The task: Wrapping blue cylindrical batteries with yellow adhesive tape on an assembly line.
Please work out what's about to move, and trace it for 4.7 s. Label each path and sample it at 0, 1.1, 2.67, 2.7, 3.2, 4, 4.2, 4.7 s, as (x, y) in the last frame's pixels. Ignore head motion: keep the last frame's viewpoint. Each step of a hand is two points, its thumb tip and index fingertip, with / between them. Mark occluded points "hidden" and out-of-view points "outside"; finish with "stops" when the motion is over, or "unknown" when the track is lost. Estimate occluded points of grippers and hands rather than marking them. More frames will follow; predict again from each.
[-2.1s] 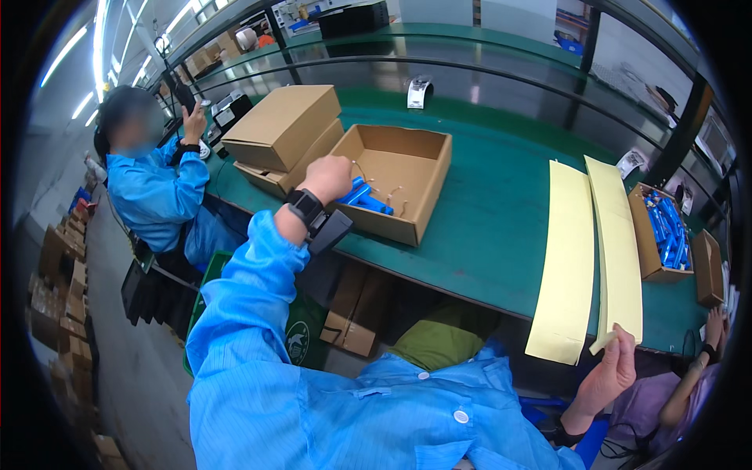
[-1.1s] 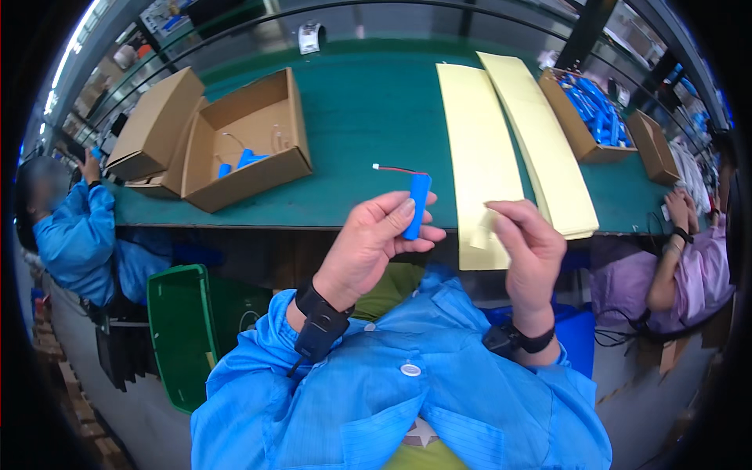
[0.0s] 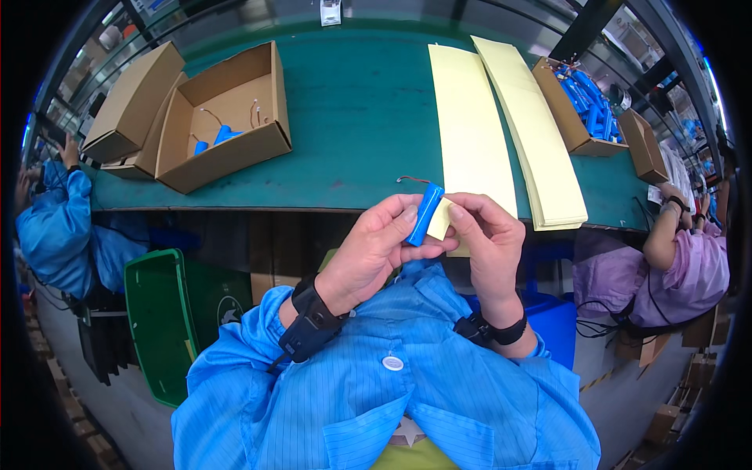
small yellow tape piece: hidden hidden hidden hidden hidden (590, 232) (589, 238) (557, 239)
left hand: (418, 206)/(438, 202) (415, 207)/(436, 200) (434, 260)/(434, 273) (431, 261)/(426, 275) (471, 212)/(490, 222) (490, 231)/(494, 242) (327, 169)/(338, 173) (220, 89)/(212, 87)
right hand: (454, 211)/(447, 201) (450, 210)/(450, 199) (601, 107)/(605, 97) (601, 107)/(604, 98) (491, 241)/(506, 210) (601, 235)/(599, 227) (601, 239)/(599, 228) (567, 236)/(568, 228)

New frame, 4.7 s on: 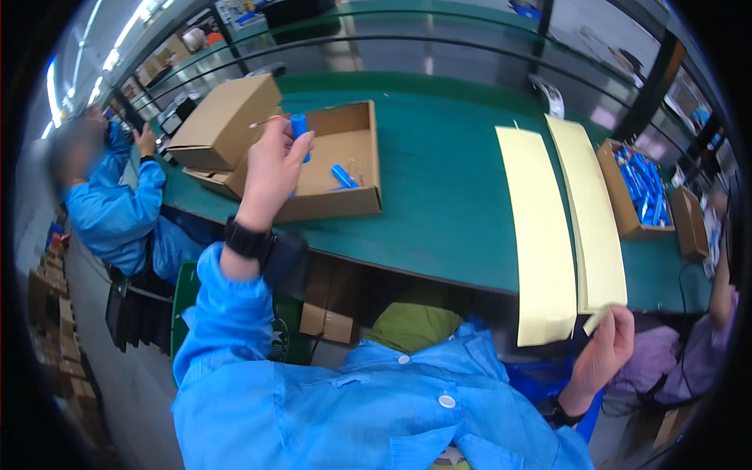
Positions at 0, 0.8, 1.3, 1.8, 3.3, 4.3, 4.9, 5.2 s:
blue cylindrical battery with wire: (301, 136) (488, 296) (487, 296) (493, 290) (665, 173) hidden hidden hidden
blue cylindrical battery with wire: hidden hidden hidden hidden hidden (281, 130) (236, 112) (313, 147)
small yellow tape piece: (596, 320) (498, 300) (490, 301) (493, 303) hidden hidden hidden hidden
long yellow adhesive tape sheet: (541, 233) (541, 233) (541, 233) (541, 233) (541, 233) (549, 240) (537, 217) (528, 210)
left hand: (315, 139)/(306, 134) (478, 258)/(507, 287) (480, 265)/(503, 285) (496, 289)/(502, 284) (480, 307)/(495, 311) (276, 133)/(271, 125) (234, 114)/(242, 132) (313, 145)/(311, 146)
right hand: (605, 317)/(607, 310) (509, 292)/(507, 287) (503, 293)/(503, 287) (503, 294)/(506, 290) (665, 184)/(668, 170) (559, 333)/(570, 299) (541, 308)/(538, 289) (529, 303)/(530, 283)

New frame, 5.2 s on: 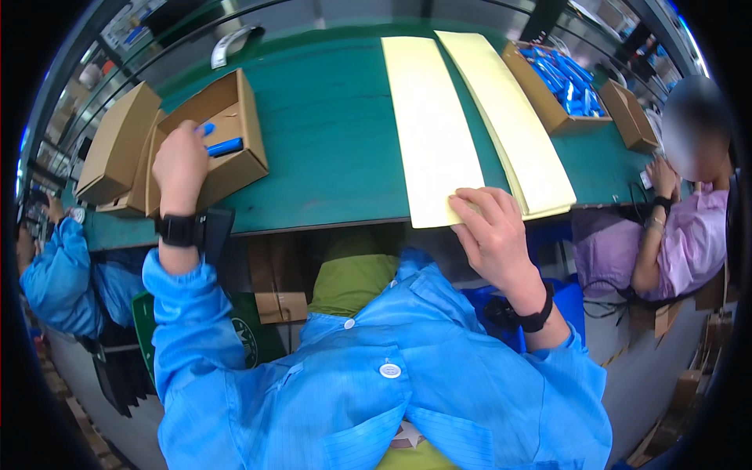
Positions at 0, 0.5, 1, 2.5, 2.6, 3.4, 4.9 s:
blue cylindrical battery with wire: (206, 130) (192, 125) (412, 199) (400, 184) (401, 185) (404, 186) hidden
small yellow tape piece: hidden hidden hidden (433, 194) (430, 195) (418, 188) hidden
left hand: (204, 129)/(205, 130) (198, 129)/(218, 137) (423, 201)/(413, 190) (396, 176)/(419, 176) (396, 178)/(420, 177) (412, 189)/(429, 180) (378, 183)/(390, 181)
right hand: (466, 226)/(459, 204) (473, 218)/(462, 195) (438, 211)/(452, 191) (449, 181)/(457, 178) (445, 179)/(453, 177) (428, 179)/(437, 180) (596, 89)/(594, 76)

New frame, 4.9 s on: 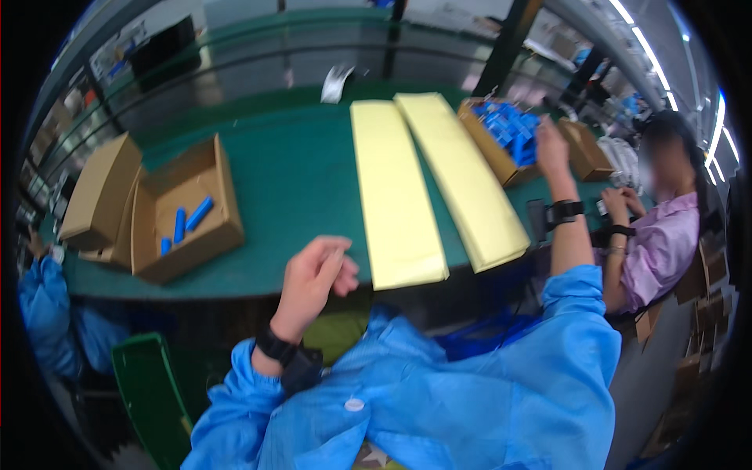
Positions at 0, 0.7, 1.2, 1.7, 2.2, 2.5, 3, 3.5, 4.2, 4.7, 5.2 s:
blue cylindrical battery with wire: (200, 213) (200, 213) (200, 213) (200, 213) (199, 179) (353, 267) (360, 274) (363, 277) (367, 276) (384, 274) (414, 278)
small yellow tape piece: hidden hidden hidden (477, 256) (463, 266) (411, 274) (402, 275) (381, 278) (376, 275) (387, 280) (409, 274)
long yellow adhesive tape sheet: (395, 192) (387, 205) (395, 195) stops
left hand: (339, 251)/(349, 248) (388, 253)/(403, 259) (397, 252)/(399, 265) (292, 206)/(284, 215) (203, 172)/(201, 175) (345, 263)/(364, 251) (357, 270)/(373, 262) (353, 269)/(376, 264) (360, 271)/(378, 264) (390, 288)/(399, 272) (402, 305)/(414, 301)
right hand: (541, 129)/(539, 117) (423, 297)/(413, 278) (400, 286)/(413, 282) (490, 247)/(486, 250) (476, 256)/(475, 252) (418, 261)/(419, 256) (411, 263)/(412, 256) (389, 264)/(392, 262) (383, 265)/(389, 264) (394, 271)/(367, 266) (419, 269)/(402, 277)

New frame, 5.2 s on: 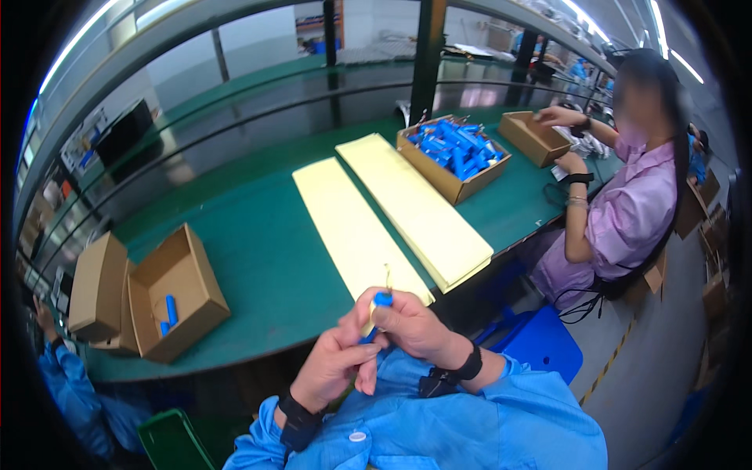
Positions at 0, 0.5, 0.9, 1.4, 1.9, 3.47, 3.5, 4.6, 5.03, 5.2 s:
blue cylindrical battery with wire: (172, 309) (172, 309) (175, 307) (190, 287) (352, 327) (313, 308) (314, 306) (373, 328) (317, 298) (327, 308)
small yellow tape piece: hidden hidden hidden hidden hidden hidden hidden (408, 299) (388, 291) (354, 314)
long yellow adhesive tape sheet: (354, 233) (354, 233) (354, 233) (358, 241) (352, 258) (344, 272) (347, 270) (351, 245) stops
left hand: (372, 343)/(385, 337) (315, 345)/(331, 346) (169, 297)/(164, 301) (188, 282)/(197, 276) (362, 311)/(379, 317) (346, 298)/(363, 290) (345, 296)/(363, 289) (379, 320)/(382, 294) (309, 289)/(330, 285) (315, 299)/(339, 293)
right hand: (374, 310)/(363, 320) (469, 135)/(469, 134) (512, 150)/(503, 142) (394, 325)/(385, 300) (415, 318)/(394, 307) (401, 306)/(405, 300) (403, 304)/(405, 300) (407, 290)/(411, 288) (397, 279)/(397, 277) (356, 300)/(362, 294)

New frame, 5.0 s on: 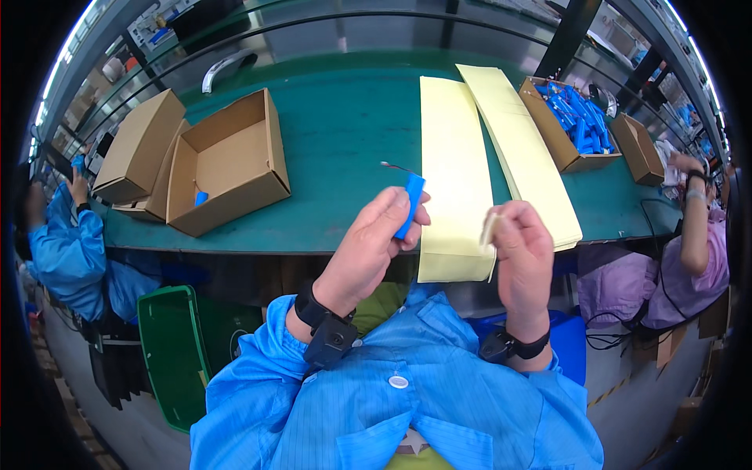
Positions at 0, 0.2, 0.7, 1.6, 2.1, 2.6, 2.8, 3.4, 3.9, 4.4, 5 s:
blue cylindrical battery with wire: (408, 206) (415, 221) (415, 229) (423, 218) (464, 263) (455, 237) (446, 228) hidden hidden hidden hidden
small yellow tape piece: (488, 228) (446, 238) (431, 234) (437, 214) (466, 260) (454, 238) (444, 226) hidden hidden hidden hidden
long yellow adhesive tape sheet: (455, 174) (455, 174) (455, 174) (455, 174) (455, 174) (455, 174) (455, 174) (455, 174) (466, 178) (451, 192) (446, 188)
left hand: (406, 192)/(426, 197) (408, 207)/(434, 210) (409, 210)/(436, 215) (432, 228)/(429, 234) (459, 268)/(471, 289) (454, 254)/(468, 266) (455, 244)/(457, 233) (380, 226)/(390, 237) (466, 252)/(479, 257) (469, 216)/(475, 206) (472, 218)/(478, 209)
right hand: (503, 219)/(503, 218) (456, 224)/(463, 219) (442, 219)/(451, 218) (440, 219)/(454, 204) (487, 241)/(434, 243) (475, 231)/(448, 211) (469, 217)/(448, 207) (594, 112)/(604, 102) (507, 240)/(518, 223) (503, 242)/(512, 228) (501, 247)/(505, 245)

